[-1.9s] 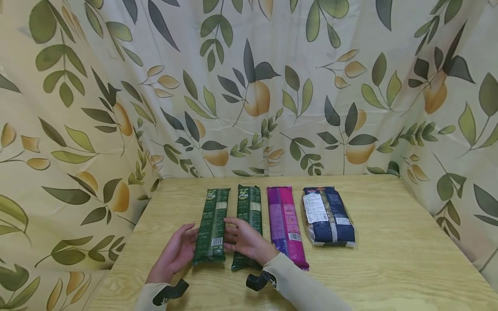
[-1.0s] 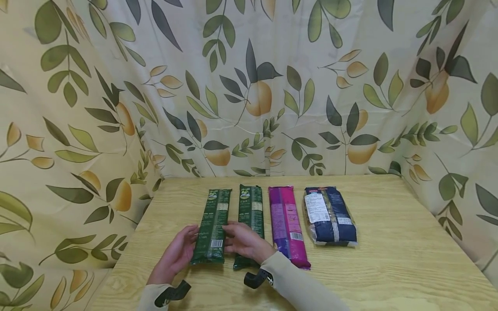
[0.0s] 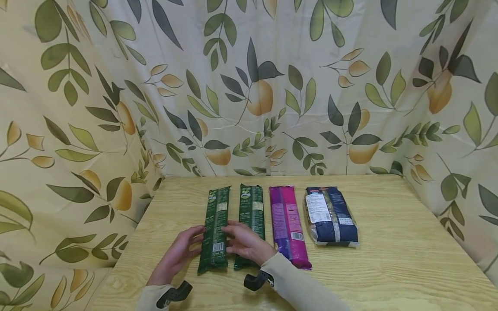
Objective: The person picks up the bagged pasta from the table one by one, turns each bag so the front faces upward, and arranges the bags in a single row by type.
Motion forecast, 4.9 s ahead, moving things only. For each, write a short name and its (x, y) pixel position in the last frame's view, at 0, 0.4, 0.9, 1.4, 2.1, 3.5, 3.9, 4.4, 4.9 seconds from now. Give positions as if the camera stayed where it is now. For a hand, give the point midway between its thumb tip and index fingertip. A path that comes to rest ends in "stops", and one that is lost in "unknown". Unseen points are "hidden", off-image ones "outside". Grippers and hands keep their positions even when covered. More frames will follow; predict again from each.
right hand: (233, 224) (234, 223) (233, 222) (235, 221) (229, 221) (215, 226) (215, 226) stops

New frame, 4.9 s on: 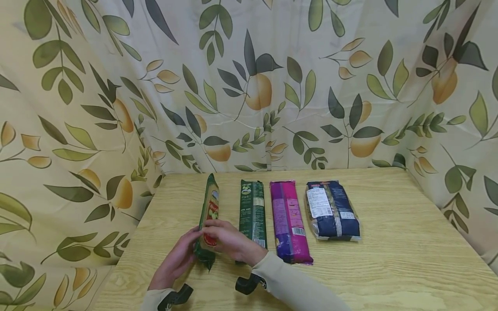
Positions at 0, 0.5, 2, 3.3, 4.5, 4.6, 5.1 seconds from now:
green spaghetti bag: (209, 219) (207, 220) (205, 221) (202, 223) stops
left hand: (212, 227) (213, 229) (211, 228) (208, 226) (206, 232) (205, 234) (206, 237)
right hand: (212, 226) (212, 227) (219, 227) (223, 226) (220, 229) stops

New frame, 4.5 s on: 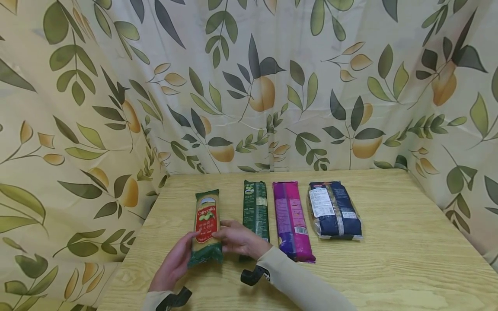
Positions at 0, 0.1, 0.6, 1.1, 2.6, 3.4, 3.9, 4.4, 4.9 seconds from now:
left hand: (210, 230) (209, 232) (210, 236) (209, 230) (210, 228) (209, 214) (222, 199) (240, 191) (246, 197)
right hand: (223, 227) (225, 227) (225, 229) (224, 226) (222, 227) (231, 206) (255, 187) (273, 185) (279, 188)

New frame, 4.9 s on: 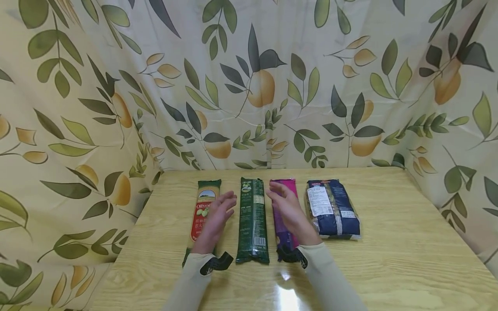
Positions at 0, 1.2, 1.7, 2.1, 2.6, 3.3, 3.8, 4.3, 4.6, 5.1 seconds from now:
left hand: (243, 197) (249, 207) (251, 208) (249, 207) (252, 205) (247, 205) stops
right hand: (277, 187) (272, 198) (274, 199) (271, 199) (269, 200) (270, 201) (269, 201) (272, 200) (267, 202) (266, 203)

